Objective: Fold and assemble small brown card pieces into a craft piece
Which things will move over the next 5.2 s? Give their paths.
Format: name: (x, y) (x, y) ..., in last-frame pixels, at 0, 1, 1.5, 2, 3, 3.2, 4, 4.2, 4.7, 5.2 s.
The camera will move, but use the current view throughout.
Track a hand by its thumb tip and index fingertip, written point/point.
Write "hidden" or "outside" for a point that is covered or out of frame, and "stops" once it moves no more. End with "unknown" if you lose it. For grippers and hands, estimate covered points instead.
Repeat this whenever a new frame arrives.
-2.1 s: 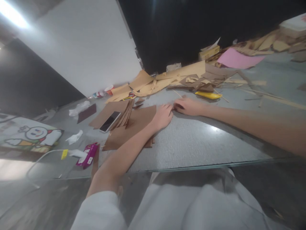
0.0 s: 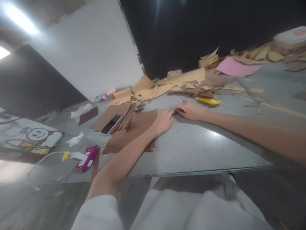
small folded brown card piece: (175, 111) (176, 112) (175, 114) (178, 136) (178, 136) (178, 136) (175, 135) (172, 125) (173, 111) (174, 111)
right hand: (177, 111)/(176, 112) (179, 113)/(174, 111) (180, 111)/(174, 105) (179, 112)/(175, 112) (177, 126)/(179, 123) (177, 129)/(177, 126) (175, 134)/(177, 135) (174, 124)/(176, 126) (175, 109)/(176, 111) (176, 113)/(177, 115)

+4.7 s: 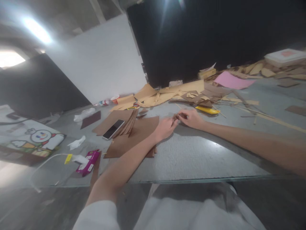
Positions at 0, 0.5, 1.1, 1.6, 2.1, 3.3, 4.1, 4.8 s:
left hand: (177, 121)/(177, 123) (177, 121)/(176, 127) (176, 121)/(175, 128) (176, 121)/(176, 127) (176, 121)/(175, 128) (173, 115)/(172, 124) (176, 119)/(173, 126) (176, 122)/(175, 127)

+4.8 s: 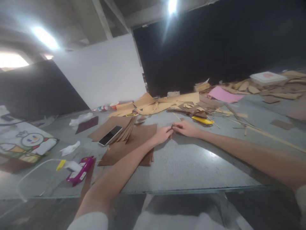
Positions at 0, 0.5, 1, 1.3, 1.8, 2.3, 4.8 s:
left hand: (173, 130)/(173, 135) (174, 126)/(171, 135) (174, 126)/(171, 135) (172, 124)/(171, 133) (173, 125)/(171, 133) (171, 126)/(172, 125) (180, 139)/(187, 139)
right hand: (172, 128)/(177, 132) (172, 128)/(178, 133) (174, 127)/(174, 129) (174, 125)/(175, 127) (174, 124)/(173, 125) (174, 127)/(175, 129) unknown

